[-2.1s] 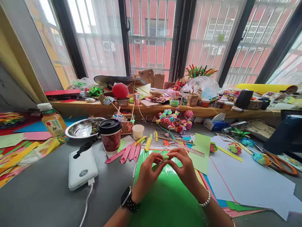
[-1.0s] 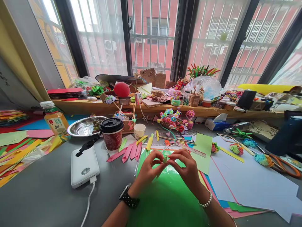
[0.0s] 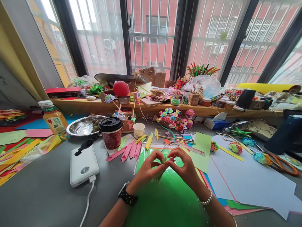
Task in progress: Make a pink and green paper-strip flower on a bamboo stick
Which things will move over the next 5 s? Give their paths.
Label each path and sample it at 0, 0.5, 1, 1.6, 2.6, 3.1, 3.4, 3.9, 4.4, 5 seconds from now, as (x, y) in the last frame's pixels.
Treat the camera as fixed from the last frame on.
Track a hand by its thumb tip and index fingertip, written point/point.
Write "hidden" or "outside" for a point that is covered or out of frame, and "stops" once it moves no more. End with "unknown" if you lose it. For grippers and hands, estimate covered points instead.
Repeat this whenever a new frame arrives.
green and pink folded paper-strip bundle: (163, 165) (164, 167) (163, 175) (163, 171) (162, 170) (161, 168) (161, 169) (161, 173) (160, 170) (162, 165)
left hand: (168, 165)/(163, 163) (168, 166)/(165, 165) (167, 168)/(164, 167) (165, 166)/(163, 165) (165, 163)/(163, 164) (162, 163)/(163, 163) (163, 163)/(162, 161) (164, 167)/(162, 163) (163, 164)/(159, 156) (164, 165)/(163, 157)
right hand: (167, 160)/(169, 159) (167, 162)/(170, 163) (168, 168)/(168, 166) (167, 165)/(168, 164) (167, 163)/(167, 163) (167, 164)/(166, 161) (166, 163)/(164, 162) (166, 166)/(164, 162) (167, 164)/(161, 162) (169, 160)/(165, 159)

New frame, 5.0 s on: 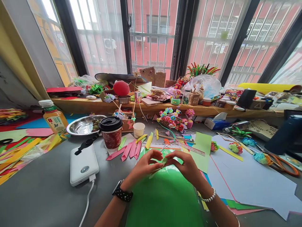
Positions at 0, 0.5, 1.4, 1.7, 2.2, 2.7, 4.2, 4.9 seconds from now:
green and pink folded paper-strip bundle: (162, 165) (164, 162) (163, 165) (162, 164) (163, 162) (163, 160) (161, 159) (160, 157)
left hand: (164, 164)/(162, 157) (165, 164)/(163, 163) (166, 166)/(165, 170) (166, 163)/(164, 167) (167, 161)/(165, 163) (164, 163)/(165, 159) (161, 162)/(163, 157) (161, 159)/(163, 155)

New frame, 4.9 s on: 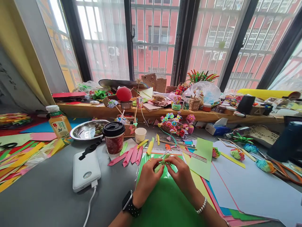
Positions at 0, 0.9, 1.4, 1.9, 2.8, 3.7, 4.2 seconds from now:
green and pink folded paper-strip bundle: (162, 163) (163, 162) (164, 166) stops
left hand: (163, 165)/(165, 161) (165, 165)/(165, 160) (166, 163)/(165, 159) (165, 161)/(164, 161) stops

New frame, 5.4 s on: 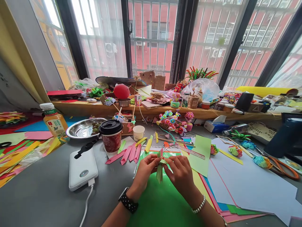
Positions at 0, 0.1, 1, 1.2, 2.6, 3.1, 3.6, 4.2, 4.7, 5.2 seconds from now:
green and pink folded paper-strip bundle: (161, 164) (161, 164) (161, 165) (161, 165) (164, 158) (164, 160) stops
left hand: (162, 158)/(161, 158) (163, 158)/(161, 159) (160, 157)/(159, 160) (160, 157)/(159, 159) (162, 158)/(162, 155) (168, 167)/(168, 155) (170, 168)/(170, 162) (170, 167)/(169, 165) (169, 167)/(168, 166) (170, 167)/(168, 169)

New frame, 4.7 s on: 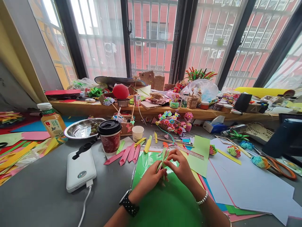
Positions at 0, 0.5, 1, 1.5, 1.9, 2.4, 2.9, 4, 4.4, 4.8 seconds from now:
green and pink folded paper-strip bundle: (163, 161) (163, 162) (162, 160) (164, 156) (163, 157) (163, 161) (165, 170) (165, 166) (164, 166) (162, 164)
left hand: (168, 168)/(167, 166) (169, 168)/(167, 169) (168, 165)/(168, 161) (162, 164)/(163, 156) (160, 165)/(162, 159) (163, 159)/(163, 160) (161, 160)/(159, 172) (164, 163)/(164, 162) (162, 161)/(162, 161) (161, 161)/(160, 161)
right hand: (165, 161)/(166, 164) (165, 159)/(166, 162) (164, 163)/(165, 162) (166, 161)/(167, 159) (166, 163)/(167, 161) (168, 159)/(168, 160) (169, 161)/(164, 158) (169, 163)/(164, 160) (168, 164)/(163, 159) (171, 156)/(171, 147)

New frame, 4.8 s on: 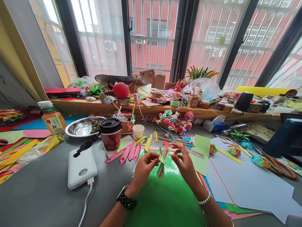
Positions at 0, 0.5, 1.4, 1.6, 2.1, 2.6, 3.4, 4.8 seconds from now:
green and pink folded paper-strip bundle: (162, 163) (163, 166) (161, 168) (160, 165) (161, 163) (162, 158) (161, 159) (155, 164)
left hand: (161, 159)/(160, 159) (164, 162)/(161, 163) (163, 162)/(160, 163) (160, 161)/(159, 163) (159, 160)/(162, 161) (161, 162)/(164, 154) (156, 160)/(158, 150) (157, 168)/(156, 166)
right hand: (171, 155)/(171, 145) (167, 157)/(165, 161) (164, 158)/(165, 164) (163, 158)/(164, 163) (164, 158)/(165, 161) (167, 155)/(167, 158) (166, 158)/(169, 162) (174, 141)/(175, 138)

